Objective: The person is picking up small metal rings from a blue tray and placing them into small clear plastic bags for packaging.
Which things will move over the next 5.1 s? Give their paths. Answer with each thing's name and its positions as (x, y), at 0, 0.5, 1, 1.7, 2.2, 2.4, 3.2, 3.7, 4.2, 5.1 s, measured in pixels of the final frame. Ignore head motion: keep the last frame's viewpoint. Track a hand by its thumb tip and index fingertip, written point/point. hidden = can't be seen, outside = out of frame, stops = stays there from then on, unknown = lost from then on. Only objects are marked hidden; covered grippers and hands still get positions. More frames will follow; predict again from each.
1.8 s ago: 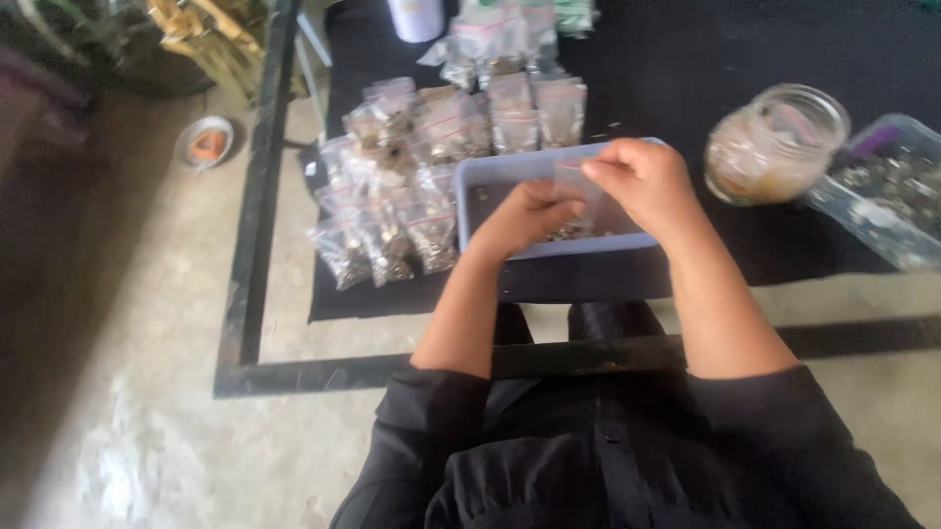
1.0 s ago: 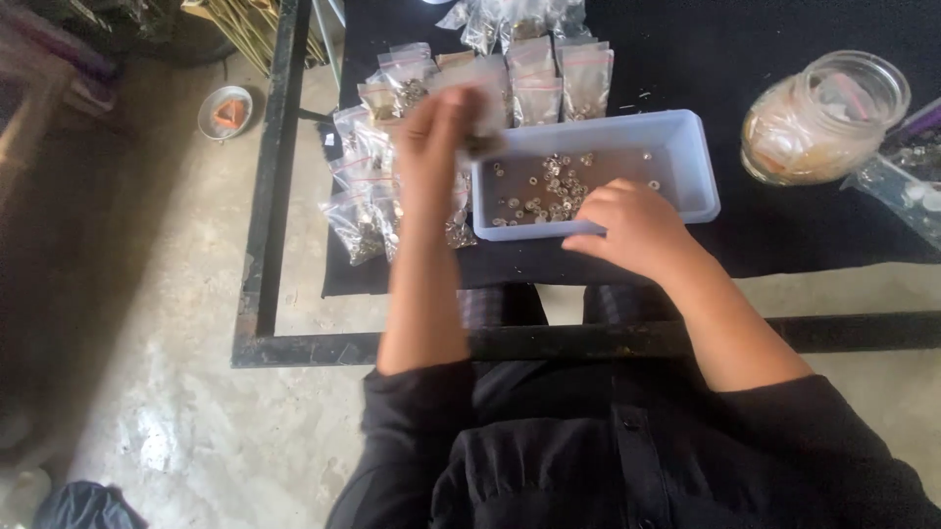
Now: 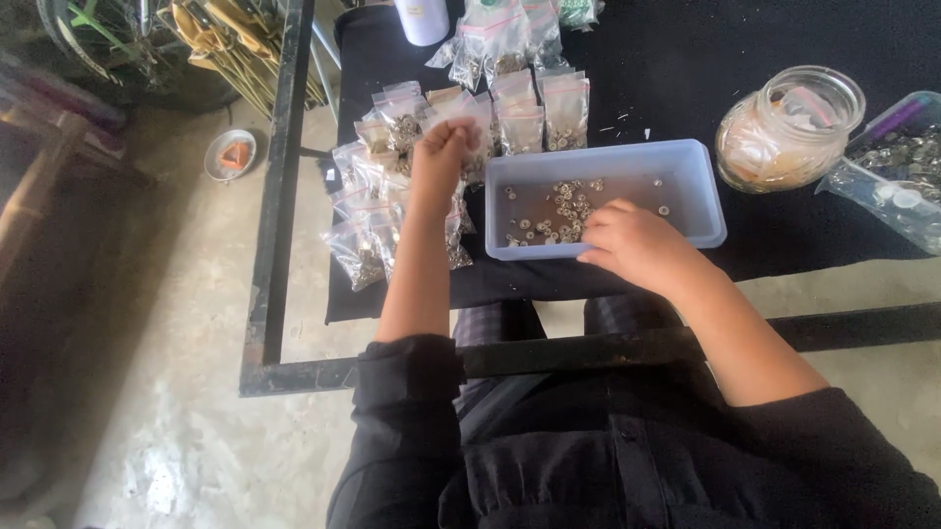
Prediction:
blue plastic tray: (603, 200) (602, 203) (577, 207) stops
small clear zip bag: hidden hidden hidden hidden hidden (798, 93) (602, 202) (588, 188) (587, 187) (576, 196)
left hand: (461, 134)/(476, 124) (478, 153)/(492, 141) (454, 142)/(443, 112) (516, 163)/(492, 122) (561, 140)/(532, 87) (537, 169)/(529, 128) (603, 204)/(603, 188) (584, 189)/(574, 192) (589, 178)/(577, 179) (573, 197)/(575, 196)
right hand: (583, 255)/(587, 246) (582, 261)/(587, 252) (556, 266)/(564, 255) (844, 71)/(839, 97) (788, 113)/(783, 130) (807, 105)/(797, 103) (621, 193)/(617, 200) (613, 185)/(607, 163) (615, 179)/(619, 174) (605, 207)/(589, 202)

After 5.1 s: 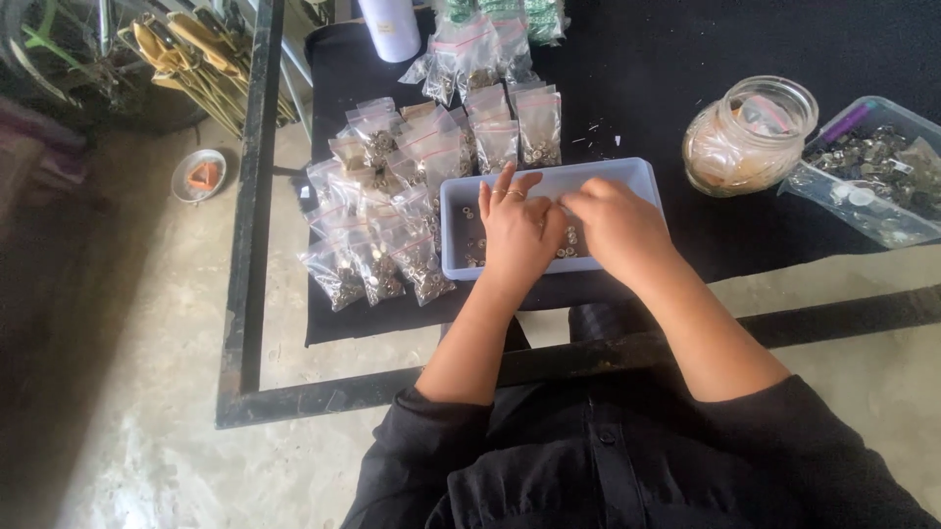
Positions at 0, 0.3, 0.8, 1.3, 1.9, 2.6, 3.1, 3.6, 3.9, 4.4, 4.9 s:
small clear zip bag: (556, 209) (557, 196) (567, 197) (558, 198) (462, 163) (486, 157) (487, 159) (489, 160) (491, 160) (523, 180) (551, 196)
left hand: (553, 210)/(555, 208) (575, 208)/(557, 172) (584, 228)/(560, 169) (577, 212)/(560, 181) (490, 161)/(454, 147) (515, 171)/(480, 150) (511, 171)/(477, 155) (514, 171)/(482, 155) (521, 173)/(484, 155) (551, 193)/(518, 163) (573, 217)/(552, 183)
right hand: (584, 218)/(569, 214) (580, 200)/(572, 203) (576, 206)/(579, 211) (546, 217)/(568, 198) (528, 236)/(511, 216) (571, 257)/(550, 240) (566, 224)/(558, 231) (552, 236)/(549, 218) (544, 265)/(538, 255) (572, 231)/(563, 224) (576, 185)/(568, 175)

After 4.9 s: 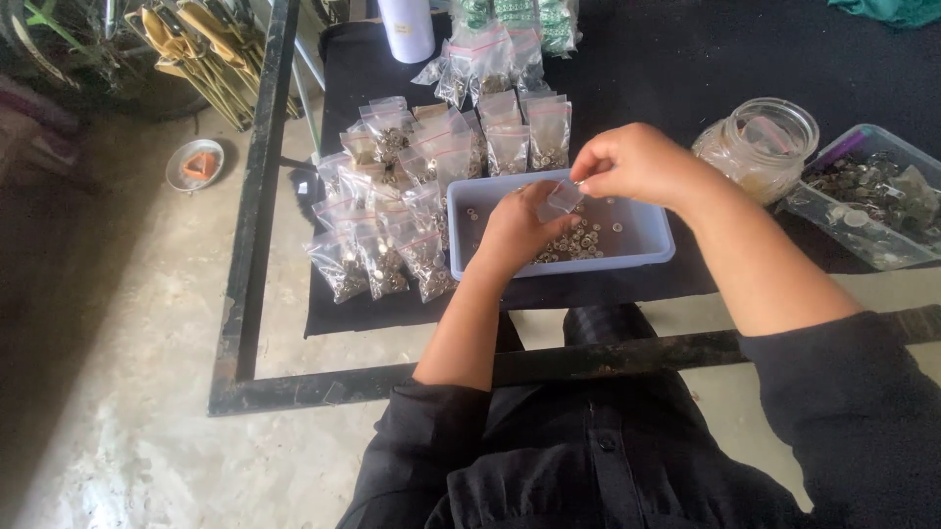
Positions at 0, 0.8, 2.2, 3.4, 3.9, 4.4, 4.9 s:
small clear zip bag: (559, 201) (538, 184) (511, 171) (551, 194) (517, 170) (496, 160) (496, 160)
left hand: (579, 223)/(560, 189) (569, 203)/(543, 175) (541, 177)/(505, 157) (572, 214)/(551, 182) (544, 179)/(510, 159) (517, 168)/(483, 147) (512, 167)/(481, 149)
right hand: (585, 191)/(577, 182) (601, 187)/(597, 189) (559, 245)/(551, 248) (571, 185)/(560, 177) (578, 216)/(574, 204) (491, 262)/(497, 248) (536, 259)/(537, 257)

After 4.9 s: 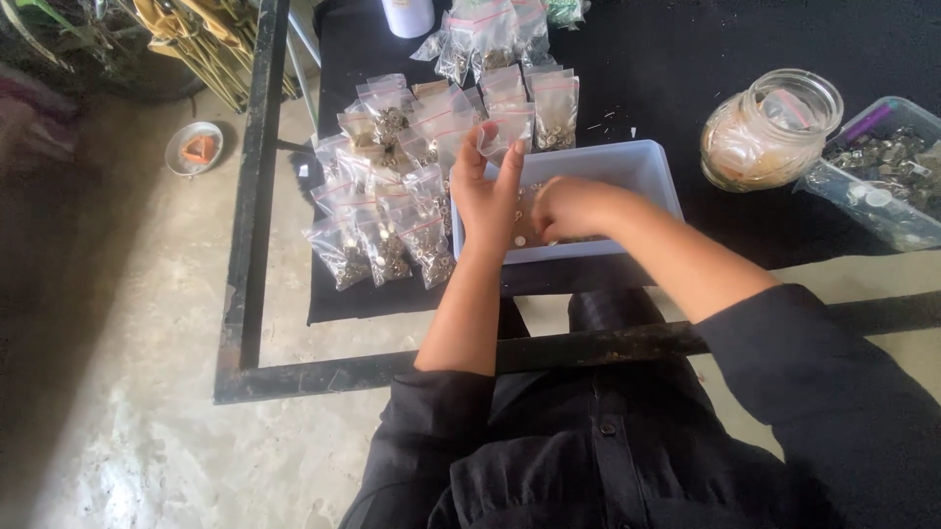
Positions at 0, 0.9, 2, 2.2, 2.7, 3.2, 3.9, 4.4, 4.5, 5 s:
small clear zip bag: (501, 140) (536, 154) (558, 181) (559, 179) (540, 165) (548, 170) (555, 179) stops
left hand: (518, 147)/(486, 128) (559, 167)/(528, 143) (578, 203)/(558, 171) (575, 203)/(558, 173) (566, 176)/(537, 156) (574, 187)/(545, 163) (577, 204)/(553, 168) (576, 202)/(554, 168) (576, 203)/(555, 170) (574, 195)/(558, 163)
right hand: (543, 243)/(544, 241) (583, 203)/(576, 199) (580, 161)/(570, 159) (575, 161)/(565, 160) (594, 222)/(580, 198) (597, 208)/(588, 204) (571, 162)/(557, 158) (569, 161)/(556, 160) (567, 163)/(556, 161) (588, 180)/(571, 178)

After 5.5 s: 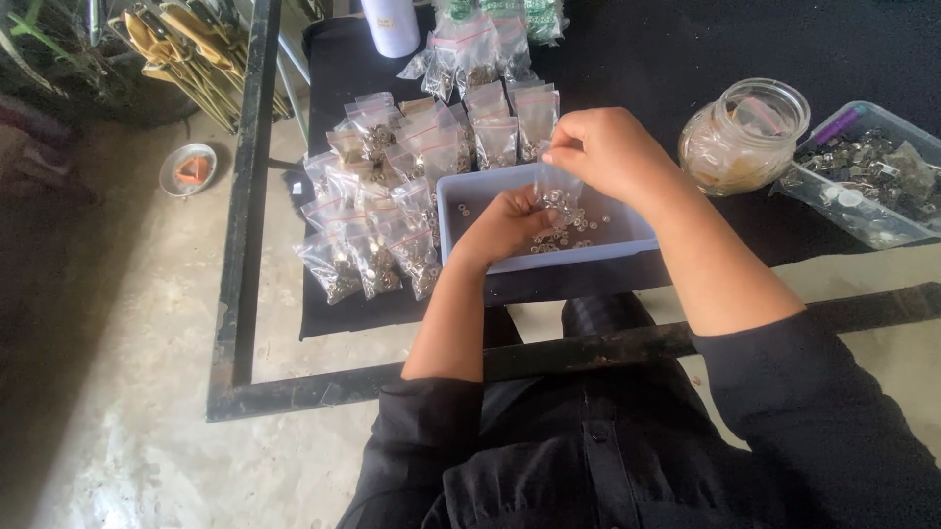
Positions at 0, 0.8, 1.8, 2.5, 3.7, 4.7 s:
small clear zip bag: (557, 188) (555, 166) (548, 207) (533, 120) stops
small clear zip bag: hidden hidden hidden hidden (761, 108) (549, 183)
left hand: (567, 216)/(569, 213) (560, 194)/(563, 194) (573, 193)/(567, 217) (565, 218)/(569, 204) (561, 214)/(564, 203) (540, 181)/(530, 160)
right hand: (556, 158)/(558, 163) (564, 135)/(565, 143) (565, 191)/(565, 192) (550, 115)/(542, 117) (781, 76)/(786, 88) (579, 170)/(581, 169)

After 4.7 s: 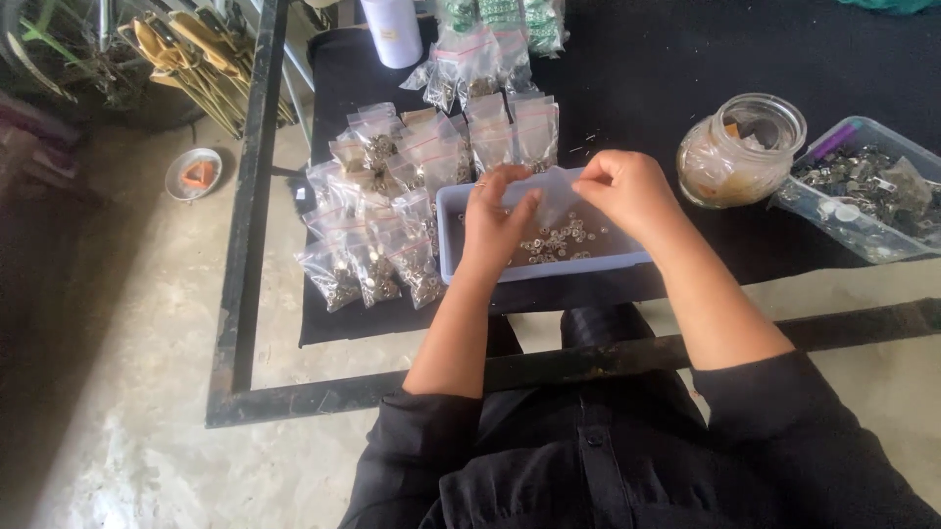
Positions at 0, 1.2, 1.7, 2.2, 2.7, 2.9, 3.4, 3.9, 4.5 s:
small clear zip bag: (547, 197) (545, 213) (544, 210) (555, 186) (552, 216) (553, 215) (556, 201) (558, 214) (563, 214)
left hand: (537, 195)/(528, 174) (545, 219)/(539, 223) (537, 219)/(538, 215) (559, 203)/(542, 167) (571, 228)/(562, 187) (563, 227)/(557, 181) (559, 216)/(543, 175) (566, 228)/(559, 182) (565, 236)/(563, 190)
right hand: (577, 184)/(578, 183) (558, 219)/(559, 214) (566, 206)/(554, 211) (563, 200)/(554, 203) (547, 211)/(538, 216) (542, 205)/(541, 204) (574, 188)/(563, 167) (566, 197)/(561, 192) (576, 197)/(571, 193)

